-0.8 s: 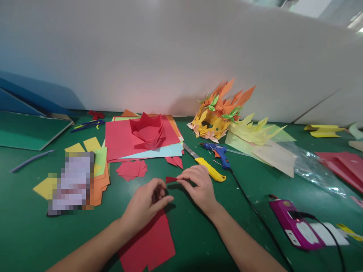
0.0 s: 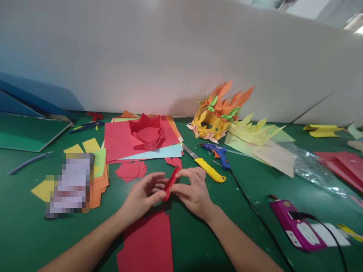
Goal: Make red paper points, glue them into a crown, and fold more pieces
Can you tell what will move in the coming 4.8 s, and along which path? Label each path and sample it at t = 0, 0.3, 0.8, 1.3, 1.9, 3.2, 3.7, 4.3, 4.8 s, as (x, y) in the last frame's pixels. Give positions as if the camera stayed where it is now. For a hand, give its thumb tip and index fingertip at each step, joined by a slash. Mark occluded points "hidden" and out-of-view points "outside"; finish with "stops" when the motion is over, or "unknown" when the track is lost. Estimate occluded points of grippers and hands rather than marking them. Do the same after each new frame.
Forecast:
left hand: (166, 190)/(164, 177) (162, 188)/(164, 177) (164, 190)/(170, 186) (165, 193)/(170, 186) (162, 191)/(170, 185) (163, 192)/(169, 184) (161, 192)/(167, 178) (157, 201)/(162, 202) (157, 202)/(164, 198)
right hand: (173, 186)/(169, 191) (171, 193)/(168, 196) (167, 194)/(169, 197) (169, 193)/(169, 194) (170, 197)/(165, 196) (170, 195)/(165, 195) stops

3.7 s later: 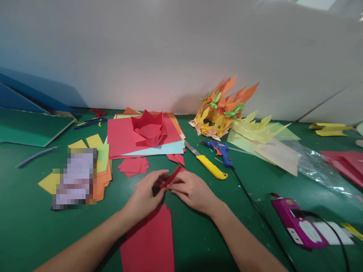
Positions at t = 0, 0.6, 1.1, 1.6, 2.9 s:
small red paper square: (173, 178) (173, 178) (172, 178) (173, 179) (180, 195)
left hand: (162, 187)/(168, 174) (159, 195)/(164, 196) (159, 197)/(165, 192) (158, 196)/(165, 193) (163, 192)/(174, 195)
right hand: (170, 190)/(166, 190) (170, 189)/(166, 189) (170, 189)/(167, 189) (171, 193)/(170, 192) (180, 182)/(172, 174)

